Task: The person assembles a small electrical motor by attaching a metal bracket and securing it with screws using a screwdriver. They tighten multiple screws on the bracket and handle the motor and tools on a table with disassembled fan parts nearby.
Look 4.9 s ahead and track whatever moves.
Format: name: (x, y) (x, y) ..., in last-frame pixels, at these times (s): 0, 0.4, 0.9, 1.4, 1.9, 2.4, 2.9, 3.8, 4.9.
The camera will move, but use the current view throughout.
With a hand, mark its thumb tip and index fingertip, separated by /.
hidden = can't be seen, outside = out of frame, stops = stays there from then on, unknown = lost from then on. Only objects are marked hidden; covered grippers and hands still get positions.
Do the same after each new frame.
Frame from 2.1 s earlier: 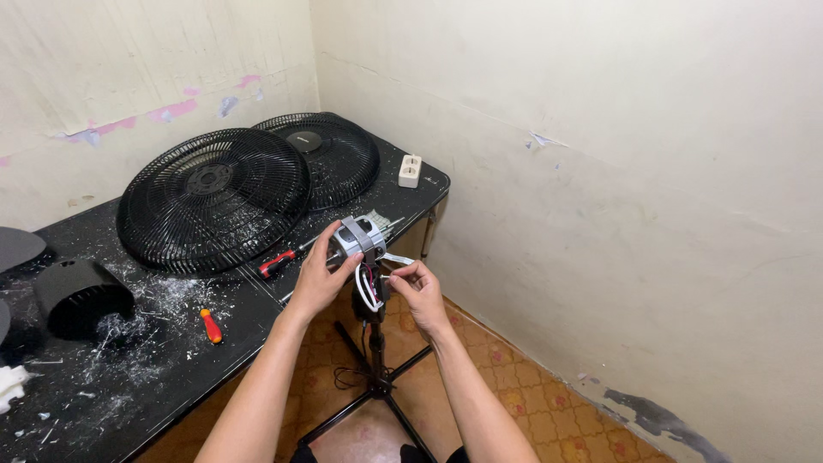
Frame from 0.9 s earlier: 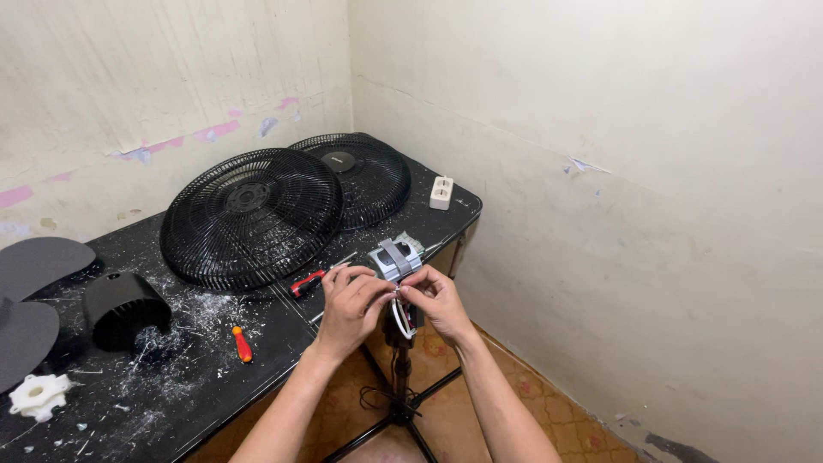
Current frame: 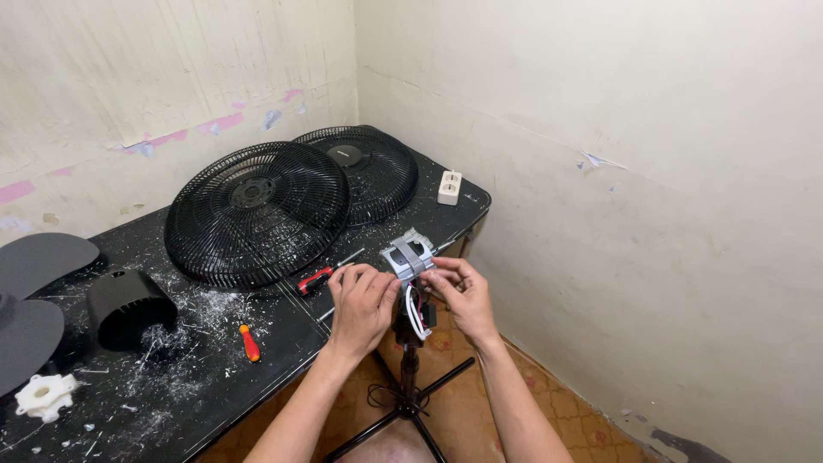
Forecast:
red and orange screwdriver: (249, 343) (249, 343) (249, 343) (249, 343) (249, 343) (249, 343) (249, 343) (253, 318) (282, 305)
left hand: (399, 285)/(395, 281) (405, 274)/(397, 278) (403, 272)/(396, 283) (403, 270)/(396, 279) (395, 268)/(388, 271) (409, 281)/(393, 268) (400, 282)/(398, 266) (269, 304)/(259, 309) (286, 303)/(287, 282)

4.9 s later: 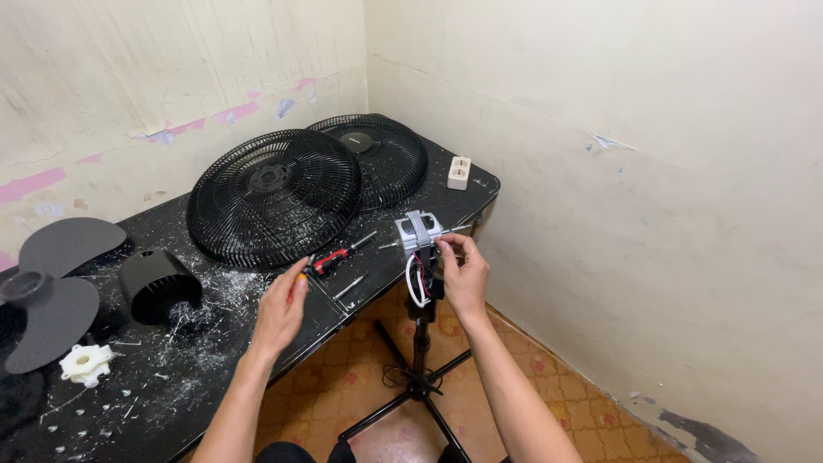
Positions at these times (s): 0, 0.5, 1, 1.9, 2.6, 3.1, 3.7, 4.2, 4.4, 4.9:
red and orange screwdriver: (300, 280) hidden hidden hidden hidden hidden hidden hidden hidden (403, 254)
left hand: (303, 279)/(304, 259) (395, 273)/(409, 240) (397, 269)/(411, 240) (404, 269)/(422, 246) (403, 273)/(419, 239) (397, 266)/(414, 237) (400, 264)/(414, 234) (401, 263)/(416, 237) (400, 264)/(416, 236) (405, 257)/(413, 232)

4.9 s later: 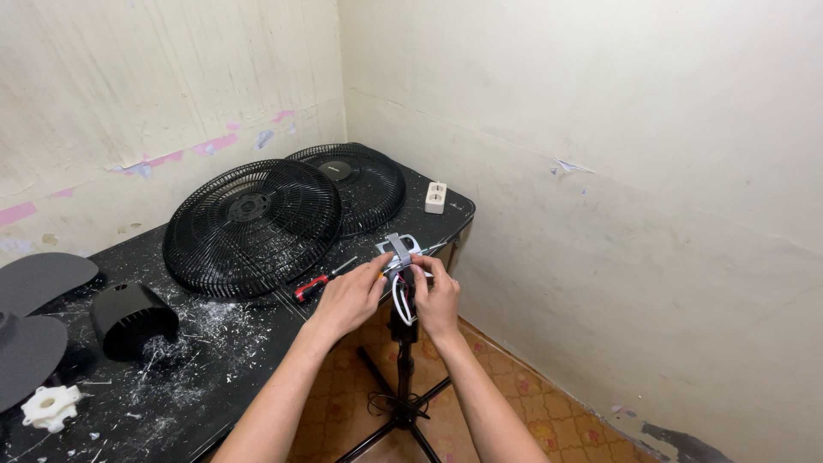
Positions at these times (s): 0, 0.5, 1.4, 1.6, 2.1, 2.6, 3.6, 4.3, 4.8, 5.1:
left hand: (383, 279)/(390, 255) (389, 279)/(384, 264) (386, 280)/(376, 272) (384, 280)/(374, 276) (382, 279)/(375, 271) (377, 278)/(374, 274) (374, 272)/(368, 275) stops

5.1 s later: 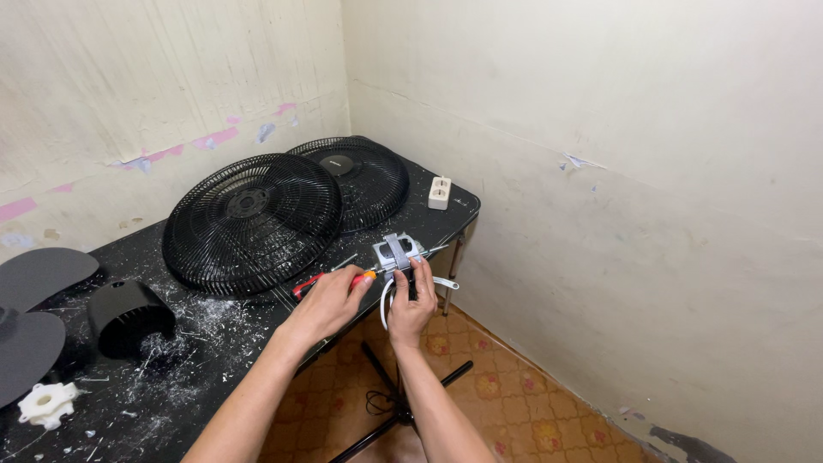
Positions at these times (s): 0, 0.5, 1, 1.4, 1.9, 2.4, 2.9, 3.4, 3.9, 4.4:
left hand: (368, 279)/(362, 279) (369, 276)/(362, 284) (371, 280)/(363, 280) (370, 279)/(364, 282) (365, 277)/(363, 278) (370, 279)/(363, 266) (370, 280)/(365, 283) (352, 273)/(350, 274) (354, 276)/(355, 271) (358, 280)/(356, 281)
right hand: (399, 271)/(412, 259) (401, 270)/(414, 259) (401, 271)/(413, 260) (400, 271)/(412, 259) (398, 272)/(411, 259) (402, 275)/(412, 260) (409, 265)/(401, 237) (402, 274)/(401, 241) stops

